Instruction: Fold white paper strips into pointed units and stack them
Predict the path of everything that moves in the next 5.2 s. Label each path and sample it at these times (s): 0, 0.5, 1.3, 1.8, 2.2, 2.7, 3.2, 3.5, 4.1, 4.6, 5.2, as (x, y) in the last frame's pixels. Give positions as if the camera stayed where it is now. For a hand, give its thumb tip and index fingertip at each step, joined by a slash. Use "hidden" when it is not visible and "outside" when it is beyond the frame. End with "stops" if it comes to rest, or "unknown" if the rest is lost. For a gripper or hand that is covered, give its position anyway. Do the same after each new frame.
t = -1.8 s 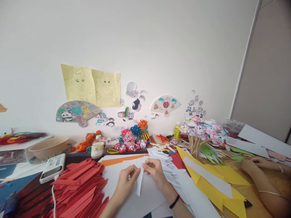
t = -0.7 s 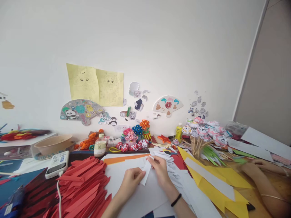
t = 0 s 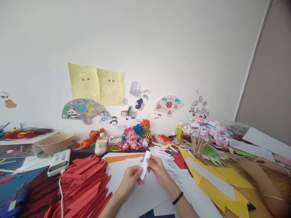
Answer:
white paper strip: (145, 165) (145, 165) (143, 167) (139, 176) (141, 177) (143, 176) (142, 176) (143, 176) stops
left hand: (144, 166)/(145, 176) (142, 167)/(143, 165) (143, 167)/(141, 162) (137, 162)/(137, 162) (137, 167)/(140, 164) (139, 163)/(138, 163) (139, 163)/(138, 166) stops
right hand: (148, 158)/(143, 158) (146, 160)/(143, 158) (143, 164)/(143, 167) (141, 165)/(144, 171) (139, 166)/(143, 170) (140, 166)/(141, 169) (139, 166)/(140, 171) (140, 166)/(141, 171) (140, 166)/(143, 172) (140, 167)/(150, 171) (140, 168)/(151, 170)

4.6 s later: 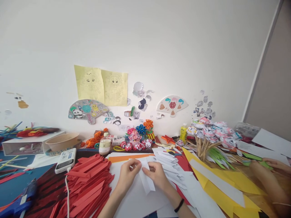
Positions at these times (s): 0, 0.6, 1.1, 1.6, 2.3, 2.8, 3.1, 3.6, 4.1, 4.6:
white paper strip: (146, 179) (147, 178) (147, 175) (148, 160) (148, 158) (148, 157) (147, 158) (145, 156) (145, 157) (145, 159)
left hand: (142, 163)/(142, 166) (141, 162)/(141, 166) (143, 165)/(141, 167) (143, 163)/(140, 168) (145, 166)/(142, 169) (142, 168)/(145, 160) (140, 169)/(145, 169) (142, 167)/(144, 168) (142, 163)/(140, 157) (143, 163)/(140, 169)
right hand: (143, 167)/(153, 171) (143, 168)/(155, 171) (144, 167)/(149, 172) (146, 162)/(146, 165) (147, 162)/(149, 167) (147, 162)/(150, 170) (148, 164)/(151, 174) (145, 164)/(146, 170) (145, 167)/(142, 167) (143, 169)/(141, 169)

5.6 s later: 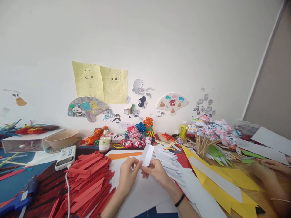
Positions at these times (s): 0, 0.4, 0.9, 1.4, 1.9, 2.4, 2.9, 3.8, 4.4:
white paper strip: (146, 156) (146, 156) (146, 155) (147, 156) (147, 156) (146, 154) (145, 160) (146, 169) (146, 169)
left hand: (141, 161)/(140, 167) (141, 161)/(140, 166) (141, 160)/(141, 165) (142, 161)/(142, 166) (142, 161)/(143, 167) (142, 160)/(142, 167) (143, 162)/(142, 167) (141, 159)/(142, 161) (143, 160)/(141, 163)
right hand: (142, 166)/(141, 169) (142, 166)/(141, 168) (143, 167)/(141, 168) (142, 168)/(141, 167) (143, 166)/(142, 169) (144, 163)/(143, 169) (147, 158)/(144, 161) (144, 162)/(154, 166) (143, 163)/(154, 168)

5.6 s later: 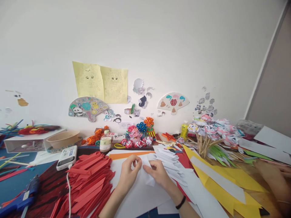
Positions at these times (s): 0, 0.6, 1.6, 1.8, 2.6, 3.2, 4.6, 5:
white paper strip: (147, 171) (147, 171) (149, 156) (148, 157) (144, 158) (146, 154) (146, 158) (145, 158)
left hand: (141, 160)/(141, 164) (142, 161)/(140, 169) (146, 163)/(142, 168) (147, 165)/(143, 169) (141, 166)/(147, 167) (142, 161)/(140, 154) (146, 165)/(139, 170) (146, 165)/(139, 171)
right hand: (144, 165)/(154, 171) (145, 165)/(156, 170) (147, 159)/(147, 166) (147, 159)/(149, 167) (149, 159)/(150, 167) (147, 160)/(146, 160) (146, 164)/(145, 169) (146, 164)/(145, 168)

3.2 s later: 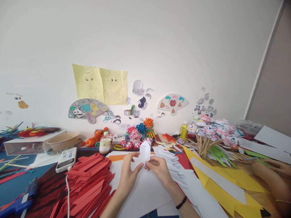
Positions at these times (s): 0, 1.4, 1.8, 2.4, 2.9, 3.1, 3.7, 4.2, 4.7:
white paper strip: (145, 155) (144, 159) (144, 159) (143, 157) (145, 158) (144, 159) (143, 171) (144, 174) (147, 180)
left hand: (141, 162)/(139, 155) (145, 166)/(138, 172) (145, 167)/(138, 173) (142, 163)/(140, 171) (142, 163)/(141, 172) (141, 162)/(140, 172) (137, 169)/(136, 175) (139, 172)/(137, 175) (140, 177)/(142, 176)
right hand: (146, 161)/(145, 162) (145, 165)/(144, 170) (145, 165)/(144, 170) (144, 166)/(143, 169) (143, 168)/(142, 170) (143, 169)/(142, 171) (147, 162)/(148, 163) (149, 169)/(149, 168) (152, 178)/(152, 177)

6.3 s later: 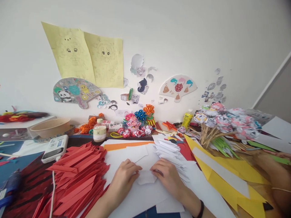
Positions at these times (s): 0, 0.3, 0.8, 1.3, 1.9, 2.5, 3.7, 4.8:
white paper strip: (146, 177) (146, 178) (147, 179) (147, 180) (147, 179) (146, 179) (149, 188) (150, 173)
left hand: (139, 172)/(144, 171) (140, 172)/(144, 174) (142, 177)/(145, 176) (141, 180)/(141, 180) (139, 178)/(139, 180) (140, 178)/(143, 179) (145, 180)/(146, 181) (148, 174)/(146, 169)
right hand: (153, 170)/(151, 173) (154, 170)/(151, 175) (156, 172)/(152, 176) (153, 174)/(153, 178) (158, 176)/(154, 180) (158, 179)/(149, 177) (149, 178)/(150, 183) (154, 169)/(153, 170)

